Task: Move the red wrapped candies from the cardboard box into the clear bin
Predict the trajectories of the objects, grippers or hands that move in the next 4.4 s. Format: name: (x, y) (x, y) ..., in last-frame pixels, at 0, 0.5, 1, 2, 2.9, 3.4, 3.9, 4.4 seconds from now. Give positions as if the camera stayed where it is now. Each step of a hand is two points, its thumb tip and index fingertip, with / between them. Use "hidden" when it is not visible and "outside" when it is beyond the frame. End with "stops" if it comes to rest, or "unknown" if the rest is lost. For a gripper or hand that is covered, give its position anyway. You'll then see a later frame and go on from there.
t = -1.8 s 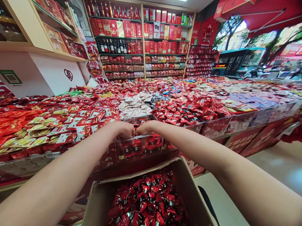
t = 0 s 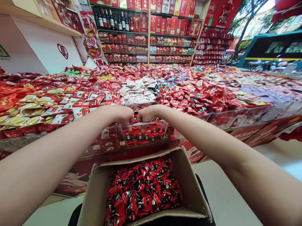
left hand: (132, 133)/(128, 129) (131, 134)/(135, 131) (131, 134)/(134, 128) (136, 131)/(131, 128) stops
right hand: (144, 134)/(140, 130) (139, 135)/(134, 130) (136, 135)/(134, 132) (135, 131)/(134, 131) (141, 127)/(140, 126) (141, 135)/(140, 133) (141, 134)/(140, 131) (143, 127)/(139, 129)

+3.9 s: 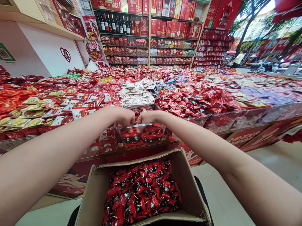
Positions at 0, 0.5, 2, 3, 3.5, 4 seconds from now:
red and black wrapped candy: hidden hidden hidden (154, 107) (145, 116) hidden
right hand: (138, 135)/(137, 133) (141, 128)/(137, 131) (159, 188)/(156, 187) (158, 107)/(155, 106) (147, 130)/(147, 126) (144, 135)/(145, 131)

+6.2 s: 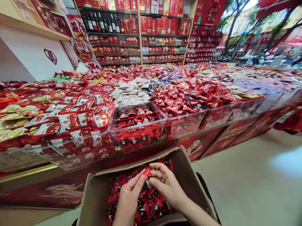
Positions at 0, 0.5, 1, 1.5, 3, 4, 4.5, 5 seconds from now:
red and black wrapped candy: (147, 176) (146, 176) (158, 162) (147, 116) hidden hidden hidden hidden
left hand: (145, 175)/(148, 168) (148, 176)/(149, 171) (142, 169)/(144, 157) (143, 122)/(136, 129) (144, 124)/(139, 132) (145, 124)/(138, 132) (144, 124)/(138, 131) (146, 123)/(137, 131)
right hand: (149, 179)/(149, 167) (155, 177)/(154, 177) (164, 157)/(160, 157) (150, 122)/(147, 120) (154, 126)/(150, 124) (152, 132)/(152, 126) (153, 130)/(152, 124) (149, 132)/(148, 128)

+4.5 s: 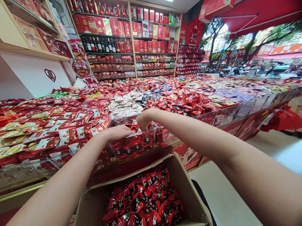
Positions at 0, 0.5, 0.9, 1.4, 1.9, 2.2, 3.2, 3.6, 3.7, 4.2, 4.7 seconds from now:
red and black wrapped candy: hidden hidden hidden hidden hidden hidden hidden hidden (160, 176) (151, 180) (156, 182)
left hand: (138, 134)/(133, 141) (139, 133)/(131, 141) (132, 141)/(131, 141) (131, 141)/(127, 143) (130, 141)/(126, 144) (131, 142)/(127, 143) (130, 141)/(125, 142) (128, 138)/(126, 138) (127, 131)/(130, 131) (150, 177)/(152, 177) (156, 187)/(153, 180)
right hand: (146, 139)/(146, 134) (142, 141)/(142, 138) (142, 142)/(141, 139) (141, 142)/(141, 139) (139, 135)/(138, 134) (141, 138)/(140, 138) (163, 182)/(158, 174) (165, 179)/(161, 177) (164, 185)/(162, 181) (150, 189)/(153, 182) (154, 190)/(156, 184)

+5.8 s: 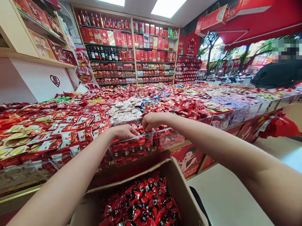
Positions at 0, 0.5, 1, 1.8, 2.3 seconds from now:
left hand: (141, 140)/(139, 142) (140, 142)/(134, 143) (132, 143)/(128, 143) (127, 145)/(124, 146) (127, 147)/(124, 148)
right hand: (147, 130)/(144, 131) (147, 142)/(145, 137) (140, 143)/(142, 138) (136, 145)/(135, 141) (135, 146)/(135, 143)

